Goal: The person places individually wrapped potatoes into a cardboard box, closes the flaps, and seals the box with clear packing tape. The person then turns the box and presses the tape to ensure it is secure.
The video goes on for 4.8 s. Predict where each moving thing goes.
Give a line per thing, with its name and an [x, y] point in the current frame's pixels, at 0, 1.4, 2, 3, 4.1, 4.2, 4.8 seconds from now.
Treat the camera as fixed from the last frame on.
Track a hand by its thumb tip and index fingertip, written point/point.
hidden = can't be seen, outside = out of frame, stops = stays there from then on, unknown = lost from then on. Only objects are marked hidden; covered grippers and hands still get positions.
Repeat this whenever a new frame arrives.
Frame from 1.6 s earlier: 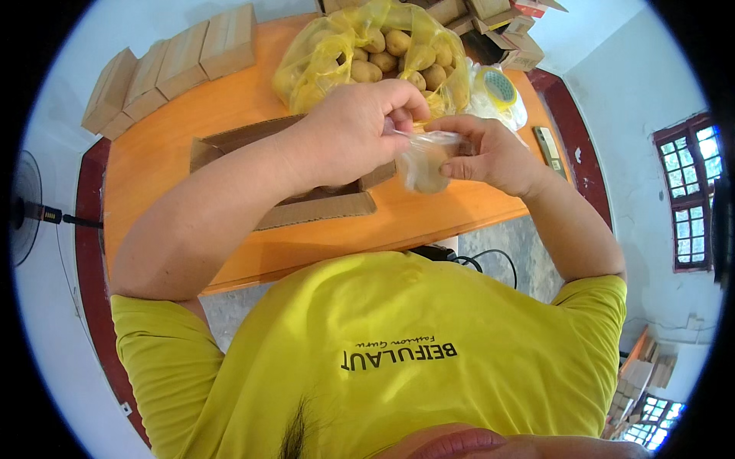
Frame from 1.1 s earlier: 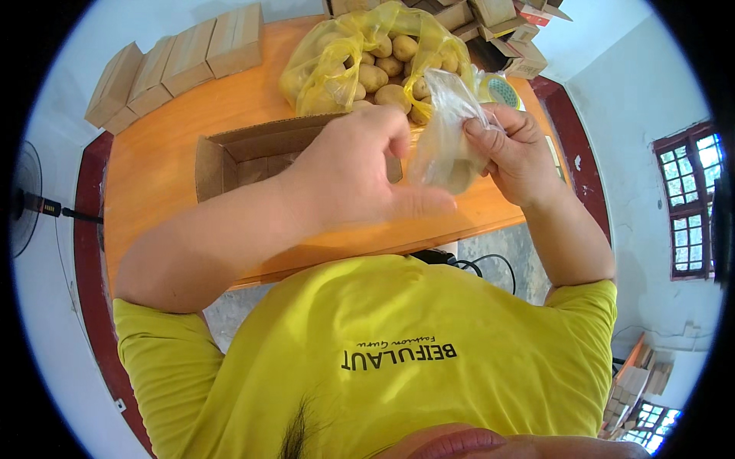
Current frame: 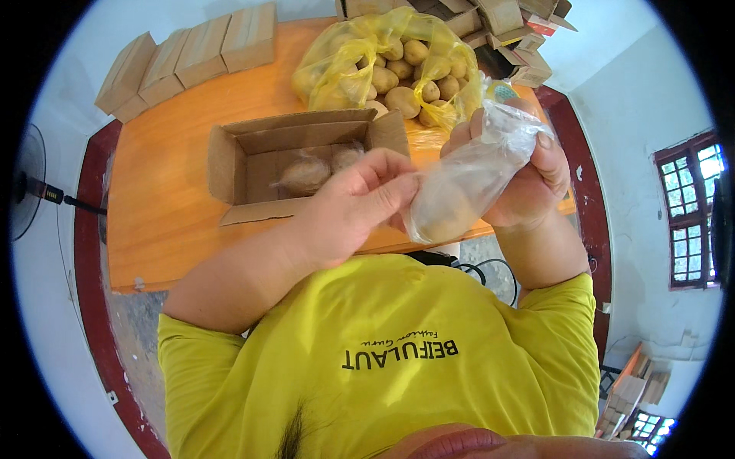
small plastic-wrapped potato: [443, 211] [420, 217] [422, 196] [425, 249] [416, 204] [414, 197] [296, 105]
left hand: [406, 178]/[421, 179] [421, 246]/[423, 191] [413, 219]/[423, 165] [398, 228]/[463, 231] [421, 238]/[414, 175] [424, 232]/[407, 163] [310, 150]/[296, 74]
right hand: [543, 142]/[502, 128] [454, 225]/[470, 214] [458, 207]/[459, 204] [456, 232]/[448, 216] [438, 242]/[399, 183] [432, 234]/[396, 180] [351, 193]/[339, 150]

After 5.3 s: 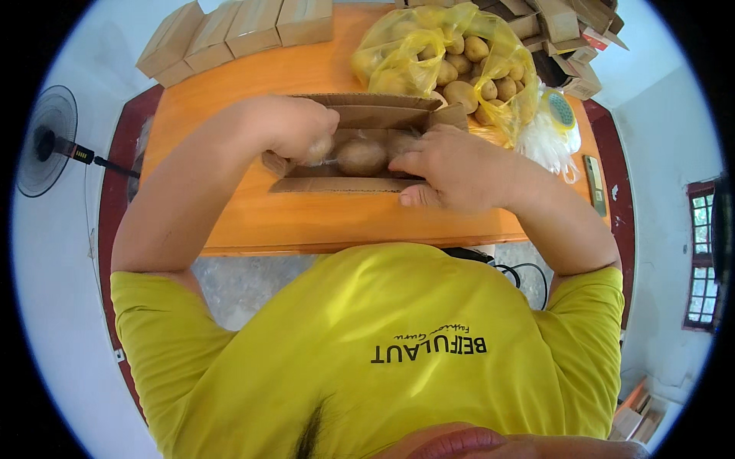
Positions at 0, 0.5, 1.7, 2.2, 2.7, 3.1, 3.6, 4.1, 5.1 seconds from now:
small plastic-wrapped potato: [315, 147] [315, 157] [368, 161] stops
open cardboard box: [362, 147] [361, 156] [388, 165] [417, 173] [414, 169] [415, 172] [414, 173] [420, 171] [414, 178]
left hand: [300, 164]/[317, 143] [306, 152]/[329, 142] [316, 182]/[327, 157] [354, 194]/[363, 133] [356, 227]/[365, 130] [351, 224]/[376, 135] [342, 225]/[366, 134] [351, 228]/[364, 135] [401, 327]/[420, 300]
right hand: [407, 210]/[409, 171] [416, 227]/[406, 184] [450, 228]/[438, 184] [486, 230]/[477, 160] [471, 208]/[462, 118] [471, 214]/[453, 124] [461, 197]/[453, 122] [470, 179]/[460, 146] [478, 260]/[478, 264]

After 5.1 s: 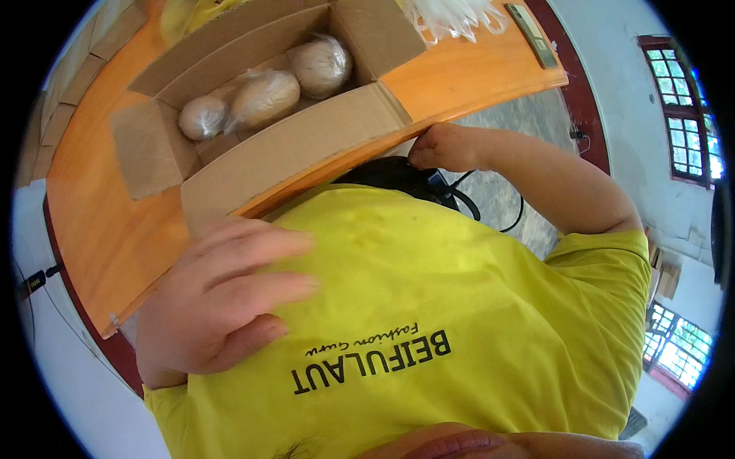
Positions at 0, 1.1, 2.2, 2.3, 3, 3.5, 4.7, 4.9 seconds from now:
left hand: [292, 330]/[303, 281] [396, 163]/[396, 163] [405, 179]/[405, 180] [405, 179]/[405, 179] [412, 167]/[409, 167] [413, 168]/[410, 170] [405, 176]/[404, 177] [406, 175]/[404, 173]
right hand: [411, 161]/[415, 165] [451, 167]/[446, 165] [461, 175]/[460, 172] [460, 175]/[459, 172] [458, 173]/[457, 166] [452, 183]/[459, 173] [461, 180]/[465, 178] [464, 175]/[467, 170]

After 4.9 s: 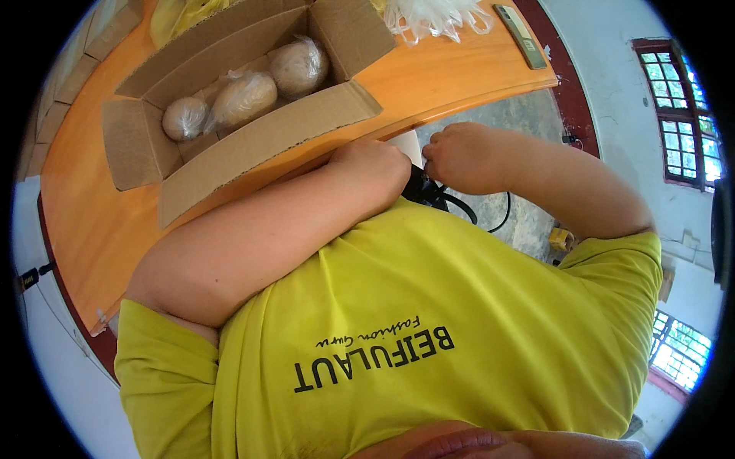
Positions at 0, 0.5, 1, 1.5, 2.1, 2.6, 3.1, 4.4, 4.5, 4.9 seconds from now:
small plastic-wrapped potato: [185, 118] [185, 118] [185, 118] [185, 118] [185, 118] [204, 134] [202, 140] [205, 137] stops
left hand: [387, 176]/[385, 175] [372, 193]/[414, 165] [114, 280]/[133, 243] [106, 156]/[120, 129] [166, 123]/[169, 114] [190, 151]/[192, 120] [187, 155]/[193, 131] [191, 152]/[196, 124] [190, 150]/[195, 121] [192, 160]/[193, 134]
right hand: [446, 176]/[449, 171] [472, 158]/[483, 145] [428, 153]/[441, 144] [362, 48]/[359, 43] [285, 79]/[276, 69] [284, 107]/[266, 87] [283, 106]/[241, 84] [276, 118]/[249, 94] [275, 113]/[245, 84] [342, 83]/[309, 57]

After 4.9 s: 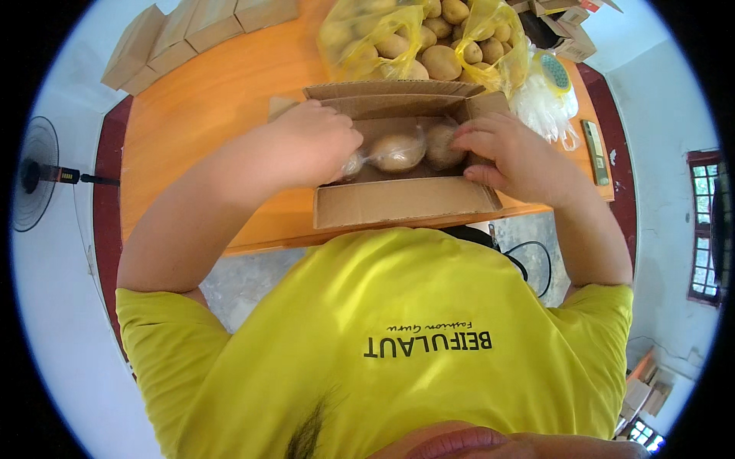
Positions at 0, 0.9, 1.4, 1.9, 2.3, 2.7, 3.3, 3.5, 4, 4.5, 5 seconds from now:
left hand: [329, 175]/[337, 154] [385, 165]/[401, 146] [362, 141]/[378, 122] [341, 156]/[339, 143] [336, 168]/[342, 145] [337, 161]/[362, 142] [330, 176]/[346, 152] [333, 179]/[353, 152] [329, 173]/[335, 143] [330, 172]/[331, 147] [334, 162]/[351, 142]
right hand: [474, 173]/[458, 143] [459, 164]/[452, 133] [460, 161]/[447, 124] [424, 163]/[414, 136] [396, 162]/[394, 142] [435, 184]/[419, 152] [443, 198]/[434, 170] [418, 168]/[407, 145] [386, 172]/[373, 161] [392, 164]/[370, 163] [393, 176]/[375, 177]

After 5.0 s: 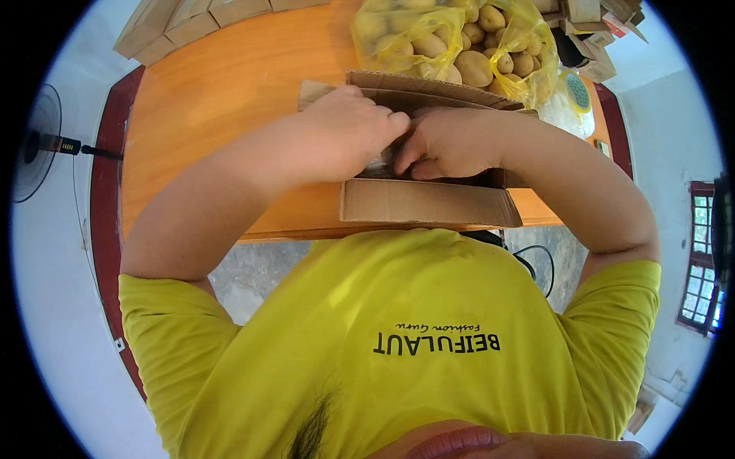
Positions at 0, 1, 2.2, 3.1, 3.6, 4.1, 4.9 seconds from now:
open cardboard box: [428, 149] [433, 149] [430, 152] [431, 153] [444, 153] [431, 148] [437, 151]
left hand: [362, 155]/[382, 137] [360, 154]/[367, 138] [407, 165]/[399, 139] [416, 156]/[430, 137] [380, 125]/[396, 97] [325, 118]/[330, 108] [347, 132]/[348, 113]
right hand: [421, 176]/[401, 174] [453, 159]/[439, 136] [458, 165]/[453, 142] [490, 160]/[476, 136] [492, 125]/[484, 96] [382, 128]/[367, 101] [384, 102]/[387, 98]

